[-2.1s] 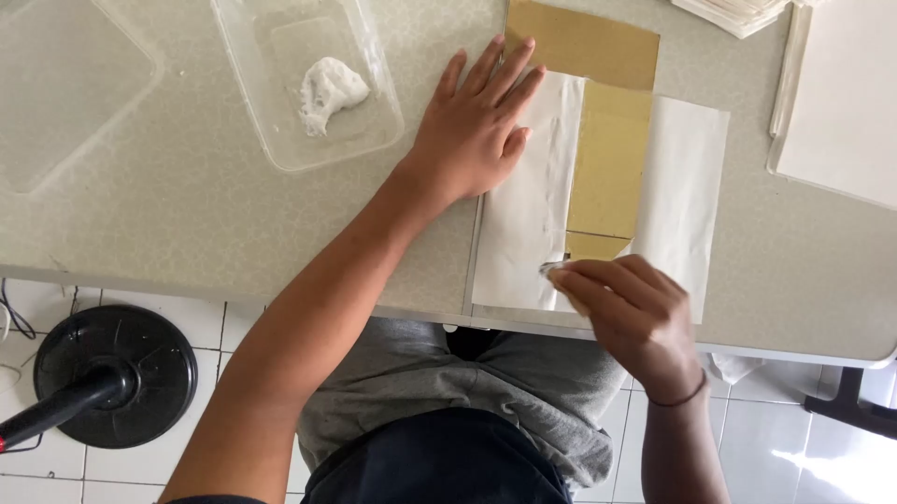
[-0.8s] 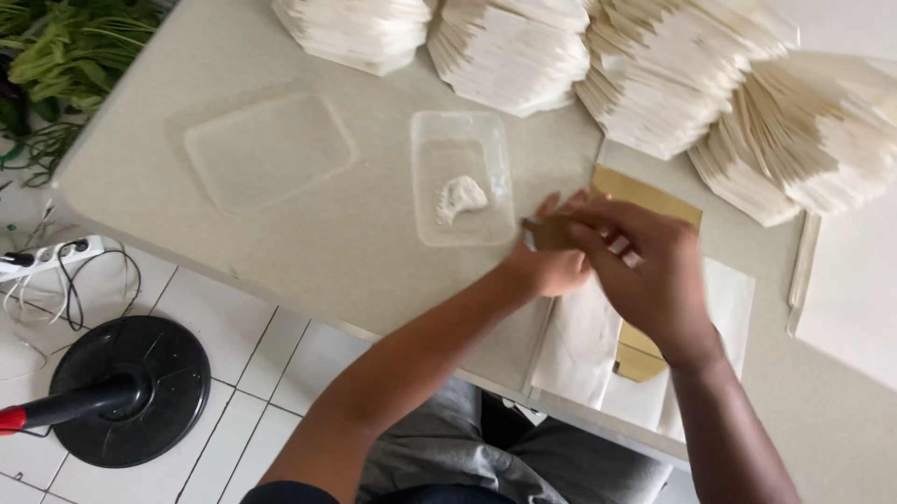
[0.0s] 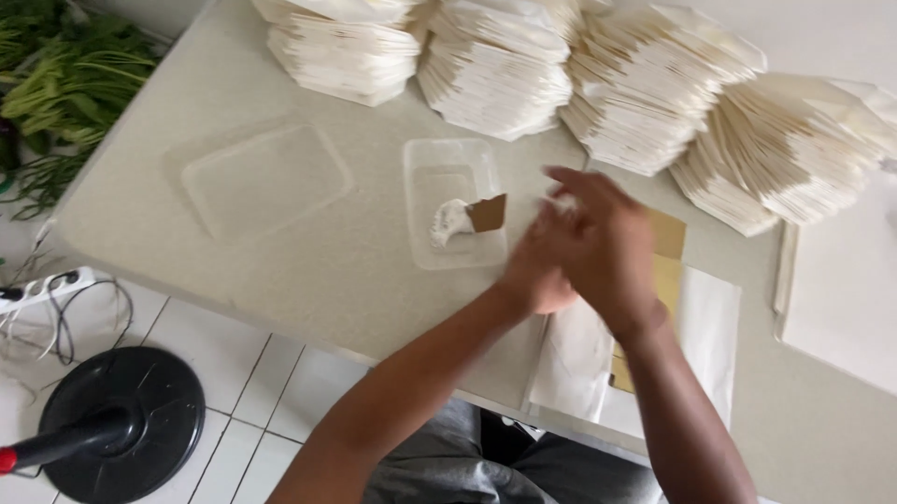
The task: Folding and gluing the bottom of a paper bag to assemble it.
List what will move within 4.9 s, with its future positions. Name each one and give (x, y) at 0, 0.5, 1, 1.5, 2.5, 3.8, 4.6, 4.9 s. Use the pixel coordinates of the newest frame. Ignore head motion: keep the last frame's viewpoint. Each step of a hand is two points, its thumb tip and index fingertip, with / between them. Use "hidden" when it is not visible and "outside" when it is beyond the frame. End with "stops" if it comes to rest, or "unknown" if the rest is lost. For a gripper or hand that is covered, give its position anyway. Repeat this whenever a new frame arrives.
white paper bag: (631, 357) (643, 343) (649, 344) (617, 329) (611, 329) stops
right hand: (545, 209)/(547, 169) (747, 412)/(773, 402) (729, 401)/(765, 388) (638, 368)/(636, 363) (603, 369)/(603, 364) (613, 287)/(631, 249) (608, 280)/(623, 245) (597, 308)/(616, 268)

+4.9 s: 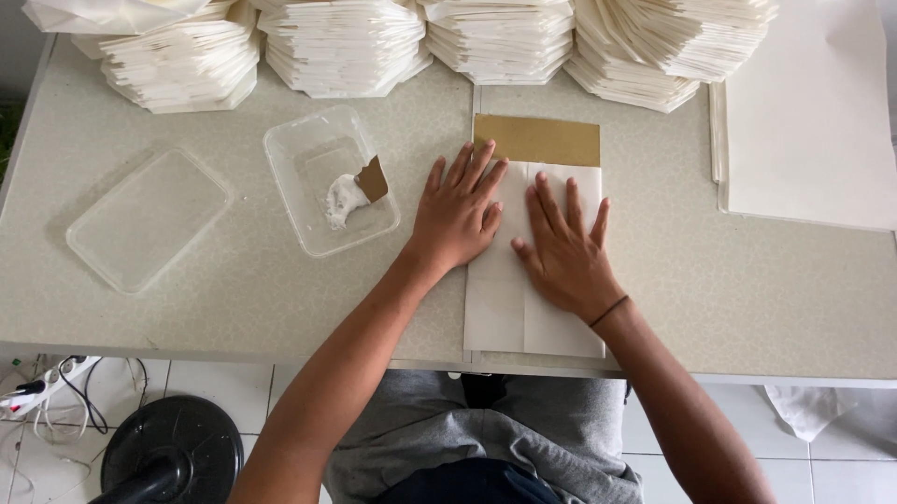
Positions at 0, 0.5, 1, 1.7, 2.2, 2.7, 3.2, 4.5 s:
right hand: (512, 240)/(527, 192) (494, 296)/(527, 237) (484, 376)/(526, 303) (535, 363)/(558, 293) (545, 253)/(569, 207) (583, 233)/(596, 192) (581, 378)/(589, 315) (580, 432)/(594, 362)

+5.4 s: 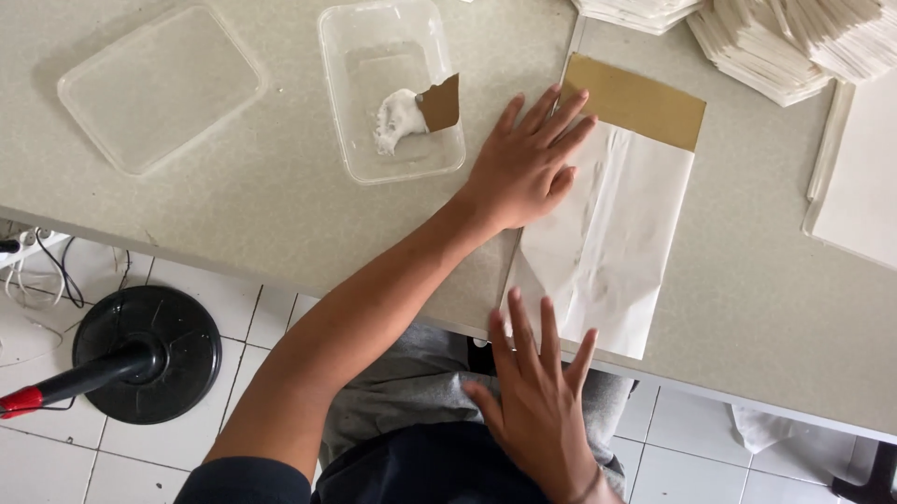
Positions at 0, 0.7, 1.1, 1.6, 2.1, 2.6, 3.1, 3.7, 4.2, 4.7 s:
white paper bag: (600, 235) (611, 231) (610, 232) (610, 229) (616, 233) (616, 220) (619, 206) (618, 195) stops
gold cardboard template: (635, 102) (635, 102) (635, 102) (635, 102) (635, 102) (645, 91) (646, 72) (641, 62) (635, 60) (642, 62)
left hand: (575, 167)/(592, 118) (577, 291)/(604, 232) (547, 333)/(591, 282) (547, 293)/(590, 268) (567, 272)/(574, 257) (588, 248)/(577, 247) (571, 219)/(591, 210) (582, 202)/(572, 209) (588, 202)/(574, 207) (585, 200)/(570, 214)
right hand: (459, 384)/(494, 310) (599, 334)/(602, 307) (626, 325)/(609, 284) (642, 318)/(619, 275) (634, 295)/(673, 266) (559, 315)/(564, 264) (571, 282)/(583, 242) (618, 277)/(601, 242) (642, 228)/(642, 214) (702, 248)/(700, 225)

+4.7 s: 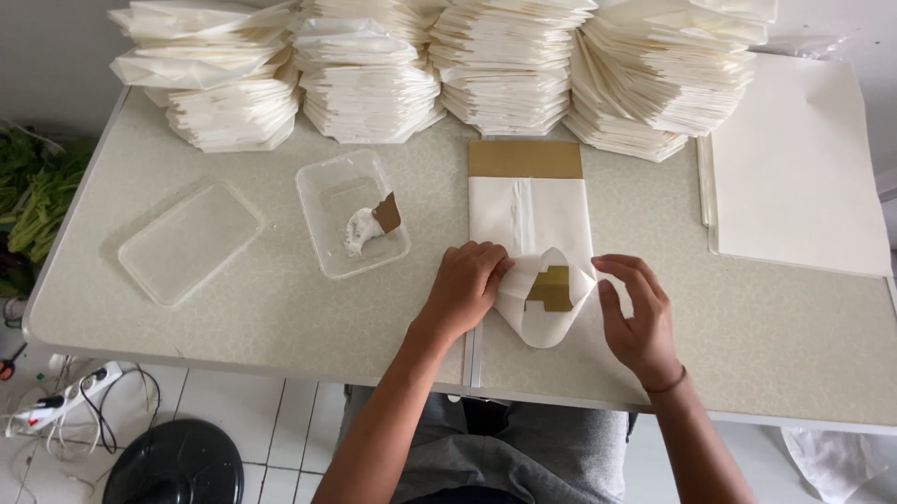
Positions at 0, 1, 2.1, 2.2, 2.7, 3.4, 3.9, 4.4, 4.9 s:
left hand: (508, 262)/(503, 275) (504, 283)/(510, 272) (508, 276)/(511, 240) (506, 277)/(512, 239) (509, 279)/(520, 240) (507, 260)/(522, 228) (546, 231)/(548, 223) (548, 225)/(549, 227) (541, 228)/(551, 212)
right hand: (605, 281)/(595, 263) (563, 283)/(568, 279) (551, 278)/(555, 258) (554, 276)/(555, 261) (541, 263)/(540, 229) (541, 243)/(544, 230) (533, 247)/(544, 233) (540, 247)/(545, 238) (542, 246)/(548, 246)

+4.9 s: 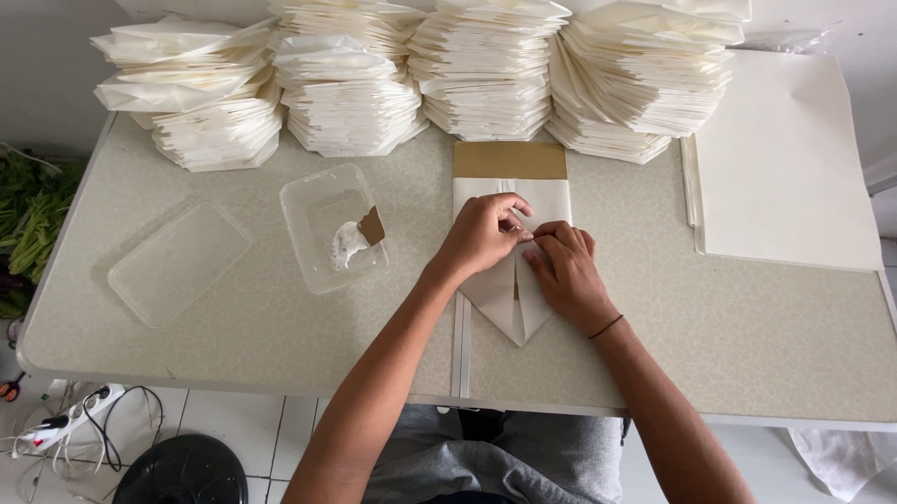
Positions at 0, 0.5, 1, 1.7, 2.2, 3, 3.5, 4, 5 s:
left hand: (523, 235)/(532, 219) (494, 226)/(503, 225) (504, 239)/(507, 231) (485, 262)/(505, 252) (507, 311)/(513, 310) (524, 316)/(541, 261) (494, 317)/(483, 268) (498, 308)/(480, 263) (493, 331)/(483, 279)
right hand: (525, 252)/(532, 252) (530, 248)/(537, 257) (530, 244)/(535, 258) (532, 243)/(540, 258) (531, 245)/(542, 259) (529, 243)/(540, 258) (532, 243)/(542, 257) (532, 243)/(544, 248) (521, 359)/(539, 298)

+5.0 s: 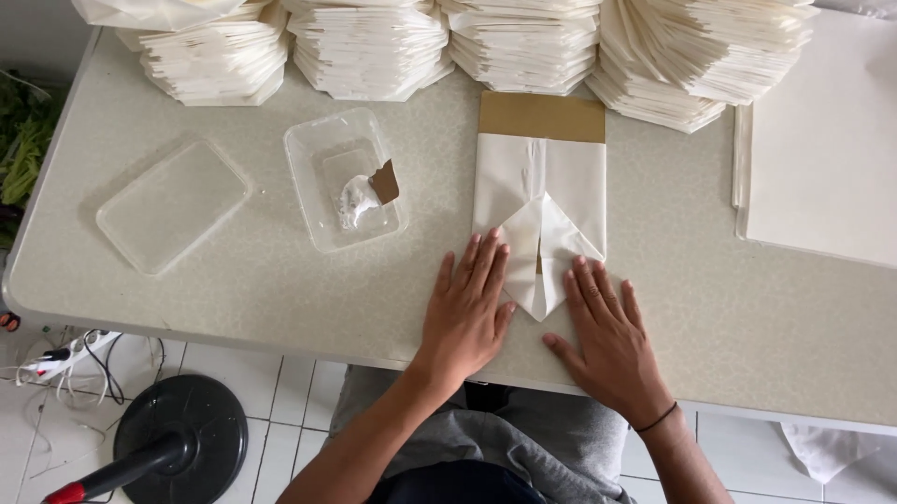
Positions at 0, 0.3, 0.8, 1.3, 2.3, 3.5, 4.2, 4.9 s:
white paper bag: (541, 221) (540, 222) (539, 221) (534, 223) (530, 240) (531, 246) stops
gold cardboard template: (542, 118) (542, 118) (541, 116) (526, 119) (542, 142) stops
left hand: (513, 305)/(505, 249) (535, 321)/(512, 245) (554, 333)/(532, 252) (563, 363)/(561, 289) (500, 303)/(511, 257) (495, 300)/(513, 263) (466, 284)/(506, 266) (474, 281)/(504, 267)
right hand: (539, 336)/(564, 273) (528, 343)/(557, 274) (509, 375)/(545, 281) (529, 360)/(550, 277) (469, 427)/(504, 345) (515, 377)/(520, 309) (475, 380)/(471, 319) (553, 373)/(577, 305)

